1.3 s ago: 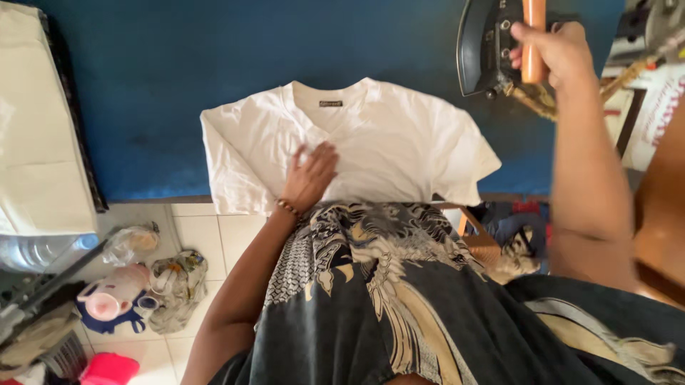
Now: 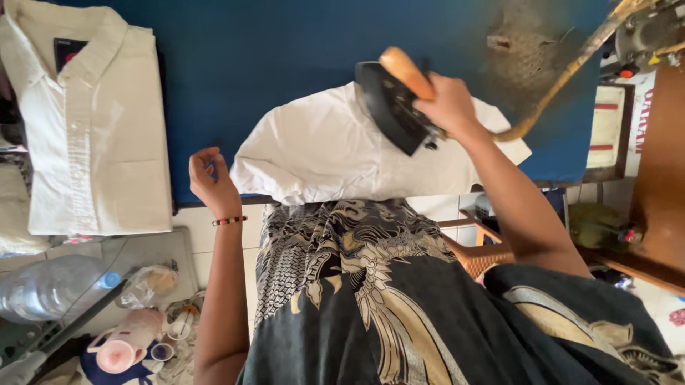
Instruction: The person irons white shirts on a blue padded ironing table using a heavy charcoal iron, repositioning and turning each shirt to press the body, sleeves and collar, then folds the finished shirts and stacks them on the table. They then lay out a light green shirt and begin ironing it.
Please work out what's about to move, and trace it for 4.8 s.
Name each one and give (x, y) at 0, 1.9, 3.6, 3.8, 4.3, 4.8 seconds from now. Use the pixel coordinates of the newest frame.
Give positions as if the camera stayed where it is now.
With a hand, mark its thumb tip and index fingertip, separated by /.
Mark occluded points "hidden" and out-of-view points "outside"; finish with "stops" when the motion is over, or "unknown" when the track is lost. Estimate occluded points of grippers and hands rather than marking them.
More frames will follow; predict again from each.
white V-neck T-shirt: (359, 155) (344, 45) hidden outside (348, 100) (349, 104)
black iron with wooden handle: (398, 102) (575, 80) stops
left hand: (217, 153)/(216, 151) outside unknown
right hand: (415, 102)/(423, 87) (361, 177)/(346, 135) unknown

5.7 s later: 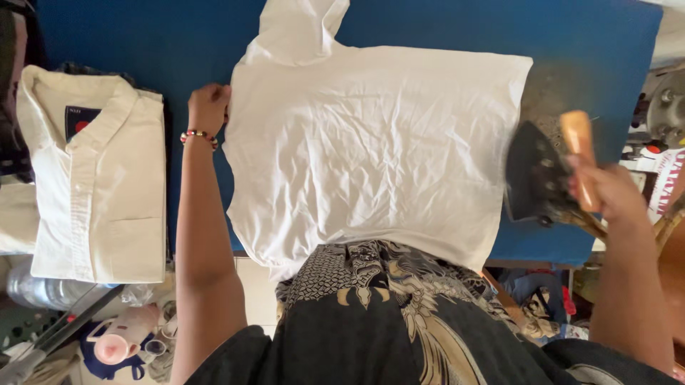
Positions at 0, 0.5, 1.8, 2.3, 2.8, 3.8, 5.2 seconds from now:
white V-neck T-shirt: (369, 150) (363, 160) (353, 150) (352, 157) (350, 163) (354, 164) (347, 171)
black iron with wooden handle: (548, 173) (394, 91) (397, 140) (559, 187) (553, 180) (357, 101) (530, 205)
left hand: (234, 79)/(228, 85) (224, 82)/(219, 89) (231, 190)/(225, 194) (334, 248)/(322, 231) (309, 258)/(300, 246) (253, 185)/(237, 172) (217, 206)/(180, 218)
right hand: (564, 156)/(566, 159) (408, 97)/(421, 82) (408, 132)/(414, 126) (540, 199)/(571, 192) (523, 221)/(561, 216) (364, 94)/(373, 76) (537, 204)/(547, 196)

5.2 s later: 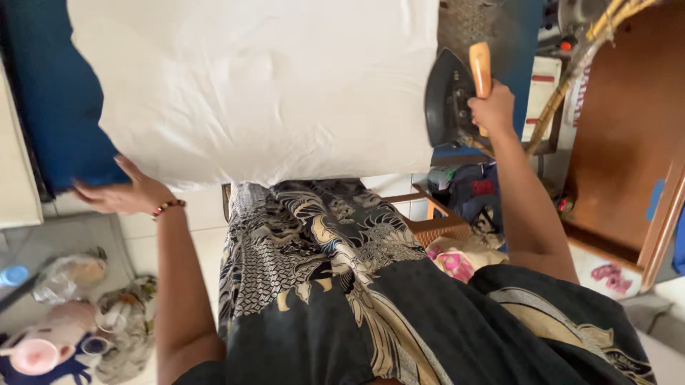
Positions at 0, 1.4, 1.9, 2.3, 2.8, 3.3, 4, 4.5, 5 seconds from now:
white V-neck T-shirt: (268, 80) (268, 80) (274, 95) (282, 61) (278, 60) (282, 68) (274, 59) (274, 64) (259, 82)
black iron with wooden handle: (458, 98) (478, 96) (489, 89) (489, 89) (489, 89) (487, 77) (300, 116) (440, 101) (412, 127)
left hand: (112, 141)/(63, 161) (109, 154)/(60, 178) (164, 211)/(173, 215) (137, 131)/(109, 101) (289, 132)/(296, 107) (292, 148)/(293, 103) (170, 106)/(159, 70) (161, 116)/(147, 78) (172, 99)/(143, 64)
right hand: (466, 102)/(474, 93) (490, 103)/(512, 86) (425, 146)/(424, 145) (400, 114)/(419, 90) (394, 116)/(409, 92) (495, 68)/(515, 72) (325, 123)/(329, 99) (455, 107)/(468, 87) (432, 146)/(432, 126)

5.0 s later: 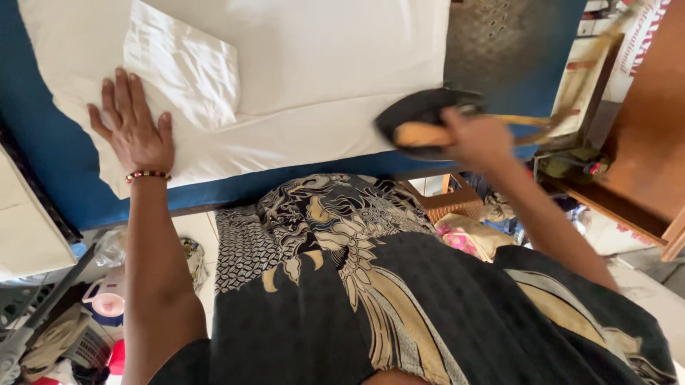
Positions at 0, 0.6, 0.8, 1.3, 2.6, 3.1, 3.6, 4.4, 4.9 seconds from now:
white V-neck T-shirt: (257, 75) (263, 66) (283, 54) (287, 50) (279, 72) (285, 77) (292, 81) (272, 53) (240, 16)
black iron with wooden handle: (426, 125) (483, 69) (495, 61) (495, 61) (495, 61) (495, 61) (495, 61) (414, 68) (263, 98)
left hand: (169, 111)/(132, 75) (196, 116)/(151, 86) (198, 104)/(148, 73) (137, 67)/(163, 56) (211, 174)/(207, 169) unknown
right hand: (449, 141)/(451, 118) (501, 61)/(522, 38) (457, 19)/outside (248, 153)/(225, 136) (448, 161)/(438, 154) unknown

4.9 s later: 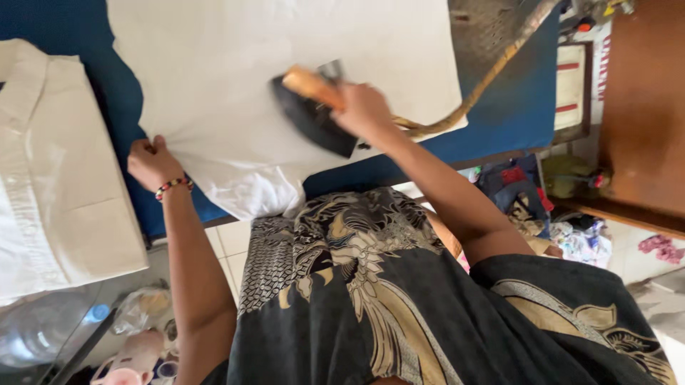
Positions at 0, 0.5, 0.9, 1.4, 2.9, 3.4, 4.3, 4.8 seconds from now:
white V-neck T-shirt: (273, 75) (290, 81) (300, 63) (315, 35) (335, 57) (335, 58) (331, 70) (326, 66)
black iron with wooden handle: (317, 107) (511, 59) (529, 48) stops
left hand: (160, 131)/(153, 142) (185, 177)/(189, 202) (209, 194)/(213, 208) (171, 125)/(158, 127) (227, 45)/(212, 39) (241, 79)/(236, 88) (211, 92)/(192, 81) (221, 83)/(200, 68)
right hand: (336, 112)/(335, 89) (498, 71)/(532, 36) (449, 90)/(450, 87) (456, 88)/(448, 49) (292, 78)/(305, 53) (277, 62)/(278, 54) (302, 111)/(311, 120) (298, 116)/(312, 131)

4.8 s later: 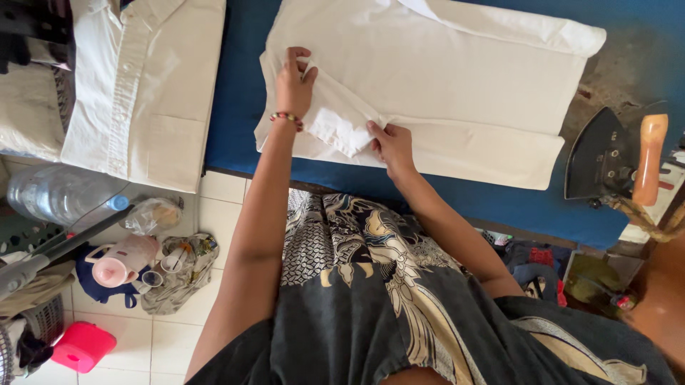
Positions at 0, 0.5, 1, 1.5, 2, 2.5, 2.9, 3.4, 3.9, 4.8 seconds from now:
white V-neck T-shirt: (417, 91) (415, 79) (416, 97) (423, 108) (430, 105) (422, 105) (408, 90) (408, 90) (416, 82) (404, 86)
black iron with wooden handle: (612, 156) (612, 156) (612, 156) (612, 156) (612, 156) (620, 137) (331, 135) (383, 100) (577, 72) (667, 68)
left hand: (318, 64)/(308, 44) (330, 78)/(335, 52) (345, 118)/(332, 83) (414, 178)/(427, 147) (431, 167)/(438, 127) (415, 155)/(418, 113) (267, 121)/(243, 91) (288, 40)/(268, 17) (262, 25)/(257, 16) (272, 51)/(260, 32)
right hand: (369, 120)/(374, 139) (369, 115)/(373, 138) (424, 139)/(427, 138) (485, 155)/(503, 135) (480, 166)/(509, 137) (640, 117)/(634, 121) (348, 145)/(367, 103) (404, 98)/(416, 81) (586, 67)/(594, 68) (618, 84)/(620, 83)

